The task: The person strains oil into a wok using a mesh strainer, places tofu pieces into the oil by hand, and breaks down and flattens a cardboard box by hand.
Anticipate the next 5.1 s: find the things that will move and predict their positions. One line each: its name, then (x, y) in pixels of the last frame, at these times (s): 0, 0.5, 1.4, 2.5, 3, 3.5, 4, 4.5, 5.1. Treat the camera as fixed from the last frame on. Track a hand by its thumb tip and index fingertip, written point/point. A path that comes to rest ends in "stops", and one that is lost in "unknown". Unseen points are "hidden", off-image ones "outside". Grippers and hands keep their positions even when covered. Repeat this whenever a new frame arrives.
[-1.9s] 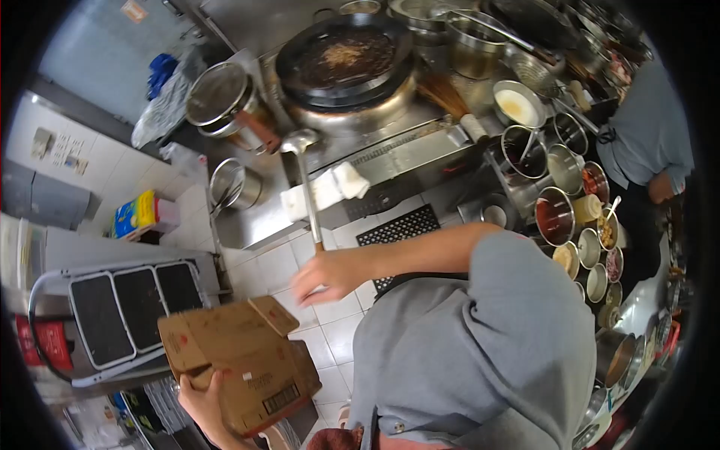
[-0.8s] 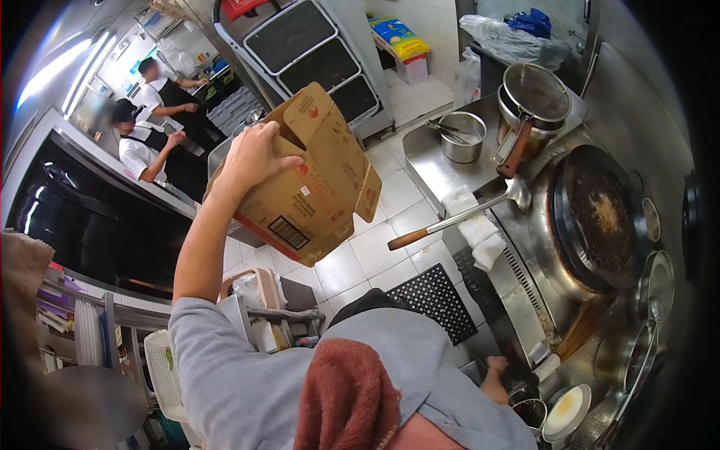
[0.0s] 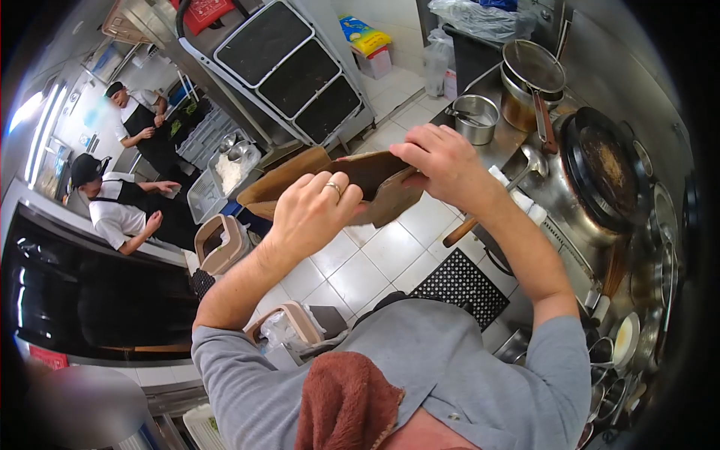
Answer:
brown cardboard box: (354, 186) (309, 163) (345, 161) (343, 151) (344, 170) (343, 246) (329, 266) (334, 241) (354, 211)
left hand: (362, 213)/(345, 204) (330, 204)/(328, 205) (260, 200)/(273, 180) (282, 196)/(302, 175) (270, 193)/(296, 177) (328, 220)/(330, 209) (345, 203)/(360, 216) (350, 197)/(359, 188) (328, 163)/(325, 165)
right hand: (412, 183)/(395, 141) (373, 138)/(376, 136) (413, 196)/(421, 167) (421, 129)/(439, 85) (417, 164)/(426, 151) (361, 230)/(365, 228) (355, 233)/(361, 223) (363, 202)/(368, 196) (370, 174)/(367, 173)

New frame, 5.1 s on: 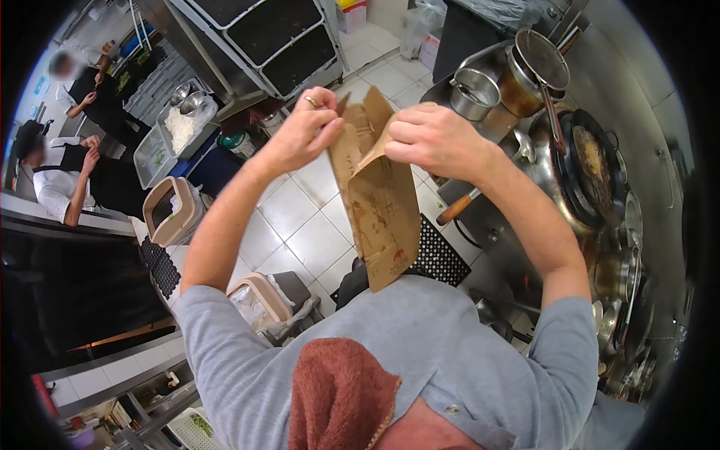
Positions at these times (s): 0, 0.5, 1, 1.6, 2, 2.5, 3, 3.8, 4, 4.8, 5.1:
brown cardboard box: (377, 191) (353, 197) (333, 162) (308, 103) (265, 148) (331, 159) (378, 155) (373, 65) (367, 96) (397, 164) (406, 175)
left hand: (343, 126)/(334, 128) (361, 127)/(350, 124) (279, 132)/(275, 137) (146, 110)/(135, 94) (118, 39)/(131, 11) outside outside (261, 61)/(264, 42) (258, 45)/(264, 28) (363, 162)/(357, 155) (381, 156)/(374, 153)
right hand: (404, 149)/(403, 148) (375, 152)/(378, 151) (398, 172)/(402, 170) (485, 106)/(468, 91) (349, 85)/(356, 14) (381, 134)/(320, 37) (369, 70)/(371, 61) (391, 118)/(439, 46) (411, 87)/(468, 34) (435, 158)/(437, 157) (444, 166)/(447, 167)

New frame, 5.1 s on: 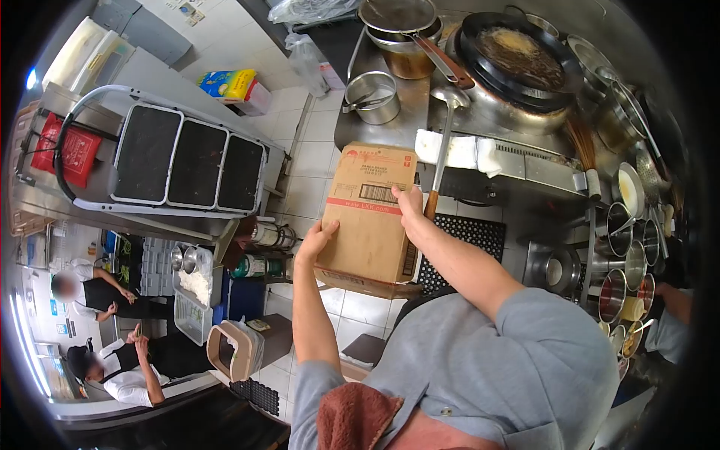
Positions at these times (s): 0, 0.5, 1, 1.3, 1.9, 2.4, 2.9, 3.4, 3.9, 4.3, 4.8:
brown cardboard box: (368, 219) (370, 212) (370, 212) (359, 219) (354, 215) (356, 210) (323, 211) (350, 236) (370, 205) (370, 199) (368, 196)
left hand: (336, 223)/(333, 220) (335, 200)/(331, 200) (332, 202)/(329, 199) (317, 208)/(322, 203) (309, 204)/(314, 202) (306, 205)/(310, 202) (276, 225)/(280, 217) (312, 223)/(317, 218) (342, 188)/(347, 187) (345, 185)/(347, 188) (336, 209)/(335, 208)
right hand: (392, 186)/(396, 183) (390, 185)/(395, 182) (389, 186)/(392, 182) (383, 186)/(377, 184) (397, 181)/(406, 176) (409, 192)/(413, 181) (359, 245)/(354, 220) (374, 228)/(371, 223) (395, 188)/(391, 190) (391, 182)/(389, 188) (393, 177)/(392, 181)

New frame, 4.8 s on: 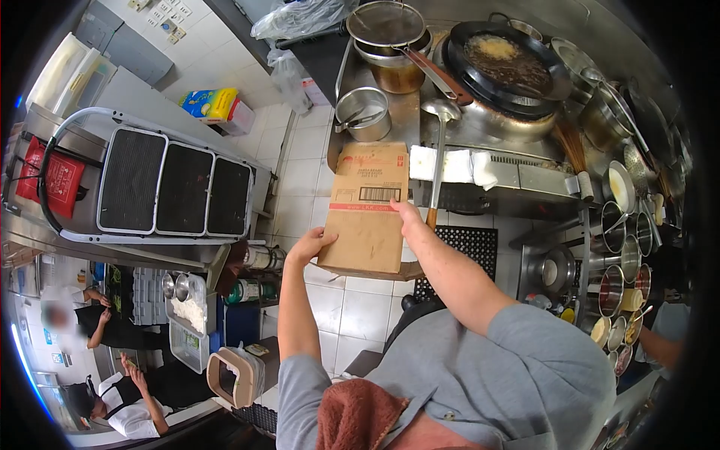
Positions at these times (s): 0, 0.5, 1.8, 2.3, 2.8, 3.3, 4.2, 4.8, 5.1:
brown cardboard box: (366, 217) (364, 224) (360, 244) (359, 247) (356, 254) (352, 259) (349, 266) (347, 274) (342, 281)
left hand: (334, 234)/(332, 232) (329, 251)/(305, 246) (332, 246)/(337, 249) (333, 247)/(339, 251) (295, 314)/(277, 305) (282, 317)/(284, 307) (289, 299)/(295, 307) stops
right hand: (389, 197)/(388, 201) (389, 196)/(388, 198) (374, 277)/(396, 262) (379, 264)/(378, 262) (382, 260)/(379, 259) (378, 260)/(373, 261) (375, 280)/(377, 282) (390, 344)/(388, 340) (368, 357)/(378, 367)

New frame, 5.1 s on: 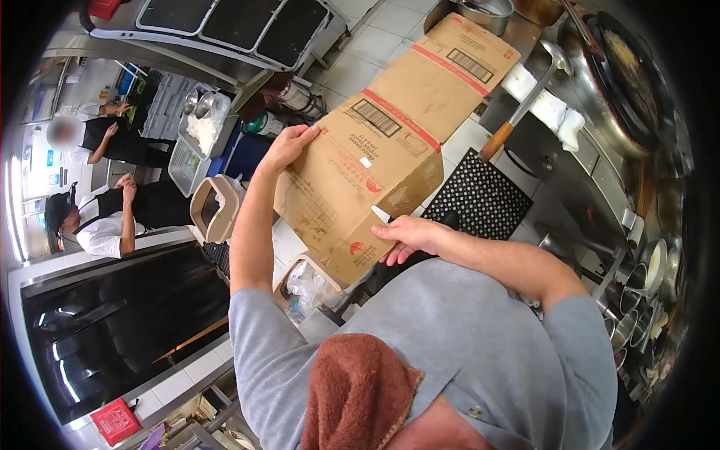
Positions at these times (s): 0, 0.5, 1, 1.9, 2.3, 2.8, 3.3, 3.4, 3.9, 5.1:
brown cardboard box: (388, 133) (405, 127) (410, 118) (395, 106) (398, 101) (416, 111) (419, 114) (418, 115) (418, 118) (491, 93)
small steel pot with utensils: (486, 10) (486, 10) (486, 10) (489, 7) (491, 8) (516, 8) (582, 124) (601, 153) (630, 201) (625, 198)
left hand: (317, 126)/(320, 140) (322, 129)/(321, 141) (319, 130)/(320, 144) (309, 118)/(309, 133) (307, 113)/(303, 128) (320, 111)/(318, 124) (327, 118)/(325, 123) (327, 120)/(325, 123) (327, 132)/(321, 129) (417, 80)/(420, 91)
right hand: (373, 229)/(375, 249) (388, 226)/(390, 237) (416, 216)/(416, 223) (506, 17)/(507, 23) (512, 17)/(511, 20) (542, 29)/(538, 34) (607, 150)/(601, 151) (621, 179)/(615, 177) (635, 223)/(631, 222) (580, 208)/(556, 204)

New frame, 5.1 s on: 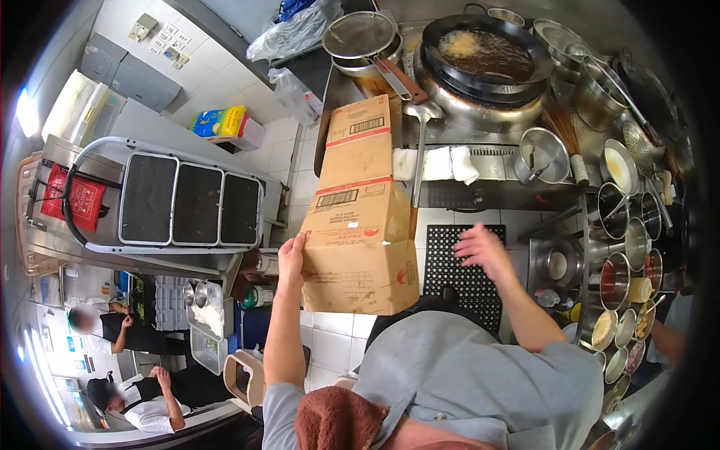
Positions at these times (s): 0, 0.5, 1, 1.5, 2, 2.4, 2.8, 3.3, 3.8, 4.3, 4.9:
brown cardboard box: (358, 202) (351, 208) (365, 204) (365, 199) (349, 171) (360, 172) (357, 168) (354, 171) (367, 172) (367, 173) (360, 172)
left hand: (301, 233)/(309, 238) (315, 236)/(327, 239) (339, 191)/(349, 195) (341, 170)/(352, 174) (339, 173)/(352, 179) (335, 173)/(348, 180) (331, 174)/(343, 181) (330, 175)/(345, 182) (331, 175)/(345, 182) (333, 176)/(346, 182) (336, 179)/(347, 187)
right hand: (482, 224)/(465, 238) (405, 253)/(407, 240) (414, 254)/(420, 245) (417, 258)/(423, 252) (367, 193)/(381, 181) (393, 140)/(403, 155) (396, 121)/(391, 128) (387, 122)/(409, 115) (347, 132)/(366, 121) (339, 141)/(359, 127) (294, 202)/(305, 199)

